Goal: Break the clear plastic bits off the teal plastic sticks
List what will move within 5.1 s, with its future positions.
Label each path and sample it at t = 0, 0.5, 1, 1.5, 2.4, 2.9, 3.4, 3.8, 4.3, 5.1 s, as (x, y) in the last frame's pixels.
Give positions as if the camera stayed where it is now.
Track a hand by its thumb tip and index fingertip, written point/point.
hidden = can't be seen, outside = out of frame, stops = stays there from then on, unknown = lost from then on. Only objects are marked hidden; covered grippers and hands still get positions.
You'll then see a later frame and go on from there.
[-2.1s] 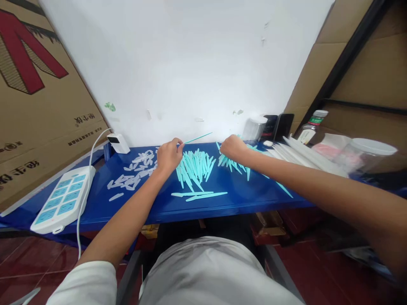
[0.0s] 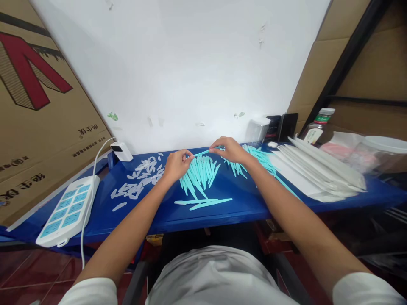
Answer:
teal plastic stick: (202, 152) (220, 143) (205, 149) (197, 156) (198, 154) (199, 155) (200, 155) (200, 156) hidden hidden
left hand: (193, 157)/(193, 158) (185, 166)/(191, 152) (191, 160)/(189, 150) (200, 159)/(200, 155) (188, 148)/(187, 152) (190, 150)/(189, 153) (194, 151)/(192, 153) (194, 152)/(194, 154) (180, 156)/(177, 158) (176, 155)/(172, 158)
right hand: (210, 150)/(209, 151) (226, 143)/(226, 146) (210, 150)/(211, 155) (197, 162)/(201, 166) (207, 153)/(209, 160) (208, 153)/(213, 161) (206, 153)/(210, 161) (206, 156)/(206, 162) (226, 146)/(234, 153) (203, 204)/(208, 199)

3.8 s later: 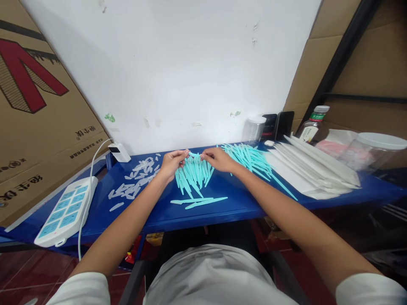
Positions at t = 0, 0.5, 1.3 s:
left hand: (190, 151)/(190, 154) (177, 156)/(174, 158) (173, 155)/(169, 158)
right hand: (201, 156)/(203, 161) (222, 145)/(230, 152) (199, 202)/(203, 198)

